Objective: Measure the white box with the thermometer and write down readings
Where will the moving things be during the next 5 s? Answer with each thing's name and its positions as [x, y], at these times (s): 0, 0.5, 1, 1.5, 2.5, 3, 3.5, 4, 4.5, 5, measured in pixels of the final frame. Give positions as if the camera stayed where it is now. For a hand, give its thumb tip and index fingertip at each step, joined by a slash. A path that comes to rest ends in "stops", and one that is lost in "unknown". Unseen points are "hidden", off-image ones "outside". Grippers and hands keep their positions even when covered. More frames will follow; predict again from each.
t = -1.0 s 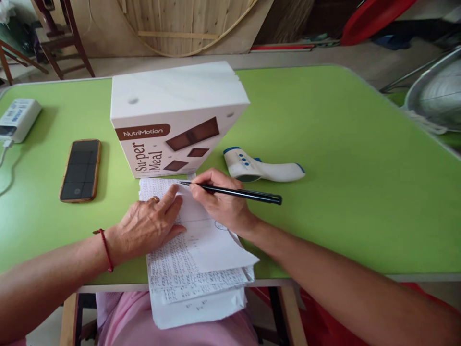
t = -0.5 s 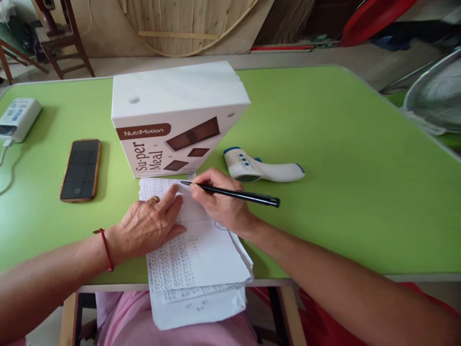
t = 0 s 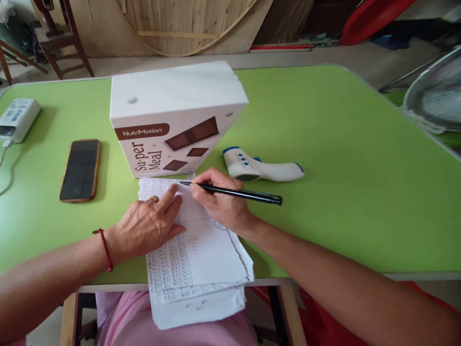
white NutriMotion Super Meal box: [174, 120] [174, 120] [174, 120] [174, 120] [174, 120] [174, 120] [168, 111] [161, 101] [173, 148] [171, 148]
black pen: [232, 192] [235, 192] [234, 190] [234, 190] [233, 191] [237, 209] [212, 203] [209, 218] stops
white and blue infrared thermometer: [259, 168] [259, 168] [259, 168] [259, 168] [259, 168] [259, 168] [259, 168] [259, 168] [259, 168] [308, 157]
right hand: [191, 184]/[195, 189] [192, 183]/[197, 189] [193, 182]/[198, 187] [193, 183]/[198, 189] [194, 182]/[197, 188] [215, 183]/[202, 182] [216, 196]/[199, 178] [216, 198]/[200, 187] [252, 171]/[243, 152] [251, 184]/[243, 165]

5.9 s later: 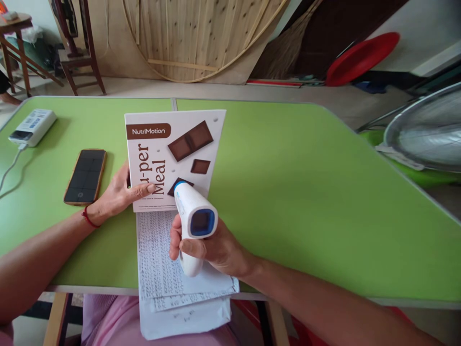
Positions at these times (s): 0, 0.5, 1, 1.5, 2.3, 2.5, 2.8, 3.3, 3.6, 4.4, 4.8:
white NutriMotion Super Meal box: [174, 161] [174, 160] [174, 161] [173, 161] [174, 161] [174, 164] [173, 163] [177, 164] [182, 164] [167, 143] [167, 143]
black pen: [197, 227] [197, 227] [197, 227] [197, 227] [197, 227] [197, 227] [197, 227] [197, 227] [197, 227] [197, 218] [224, 206]
white and blue infrared thermometer: [194, 226] [195, 225] [192, 227] [192, 227] [192, 229] [191, 230] [191, 231] [222, 200] [233, 189] [241, 193] [241, 193]
left hand: [159, 188]/[157, 176] [159, 187]/[157, 175] [160, 188]/[156, 177] [158, 189]/[154, 173] [157, 191]/[151, 170] [157, 191]/[152, 171] [157, 192]/[152, 169] [157, 193]/[148, 163] [158, 195]/[152, 164] [152, 193]/[144, 182] [172, 240]/[165, 215]

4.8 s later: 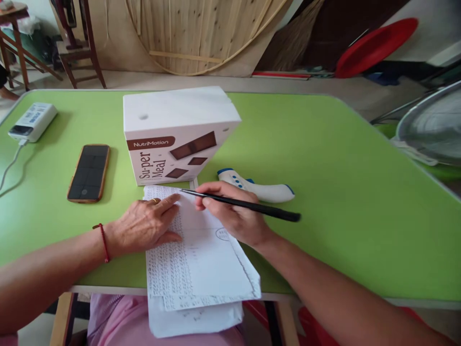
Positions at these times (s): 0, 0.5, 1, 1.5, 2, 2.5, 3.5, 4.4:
black pen: [239, 204] [233, 208] [227, 209] [231, 208] [231, 208] [233, 208] stops
right hand: [203, 199]/[199, 196] [195, 197]/[199, 203] [192, 197]/[196, 201] [193, 197]/[198, 202] [193, 197]/[198, 202] [195, 196]/[200, 202] stops

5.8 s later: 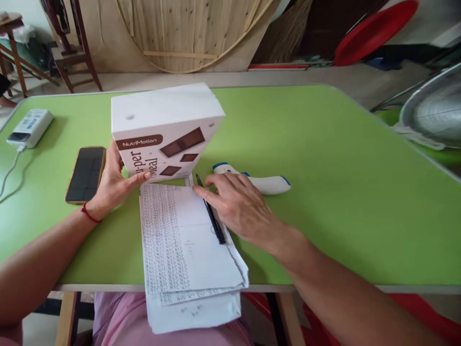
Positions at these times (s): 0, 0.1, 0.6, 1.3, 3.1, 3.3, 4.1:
white NutriMotion Super Meal box: [165, 133] [163, 132] [168, 140] [164, 159] stops
black pen: [210, 210] [209, 226] stops
white and blue infrared thermometer: [253, 181] [253, 181] [253, 181] [247, 159] [190, 238] [189, 237] [186, 236]
left hand: [154, 175]/[132, 142] [152, 173]/[136, 146] [138, 176]/[126, 154] [148, 180]/[142, 163] [151, 180]/[146, 167] stops
right hand: [214, 190]/[195, 188] [206, 196]/[191, 190] [193, 209]/[192, 197] [239, 180]/[246, 165] [184, 259]/[179, 251] unknown

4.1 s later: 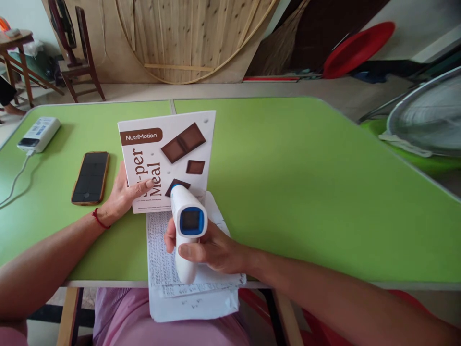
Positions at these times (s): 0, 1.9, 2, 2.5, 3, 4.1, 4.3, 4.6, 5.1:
white NutriMotion Super Meal box: [167, 162] [170, 165] [173, 162] [168, 143] stops
black pen: [208, 224] [208, 224] [208, 224] [206, 213] [234, 196] [227, 205] stops
white and blue infrared thermometer: [187, 233] [227, 183] [228, 184] [236, 184] stops
left hand: [153, 181]/[149, 171] [158, 195]/[161, 172] [158, 192]/[159, 166] [152, 177]/[144, 154] [162, 206]/[162, 196] [176, 234]/[177, 213] stops
right hand: [172, 254]/[174, 247] [229, 191]/[223, 187] [233, 194]/[222, 184] [202, 203]/[197, 199] [220, 201]/[220, 187] [193, 197]/[194, 199] stops

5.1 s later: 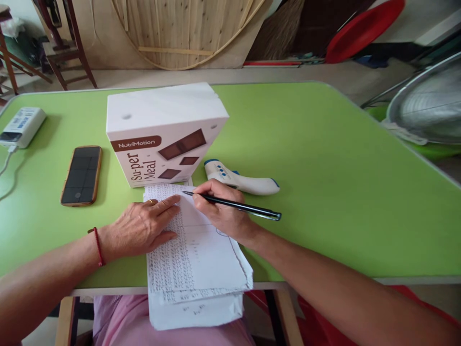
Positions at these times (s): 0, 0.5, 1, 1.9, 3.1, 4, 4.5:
black pen: [233, 204] [236, 203] [236, 203] [240, 202] [228, 246] [219, 240] [185, 230]
stack of handwritten paper sheets: [195, 256] [195, 256] [195, 256] [195, 256] [195, 256] [190, 247] [190, 247]
left hand: [176, 233]/[176, 210] [176, 233]/[176, 210] [176, 233]/[176, 210] [175, 232]/[175, 210] [166, 209]/[154, 208] [158, 179]/[142, 159] [155, 170]/[145, 156]
right hand: [195, 194]/[196, 197] [196, 193]/[198, 197] [198, 193]/[200, 199] [201, 192]/[203, 197] [198, 230]/[201, 225] [193, 229]/[193, 220] [202, 218]/[188, 214]

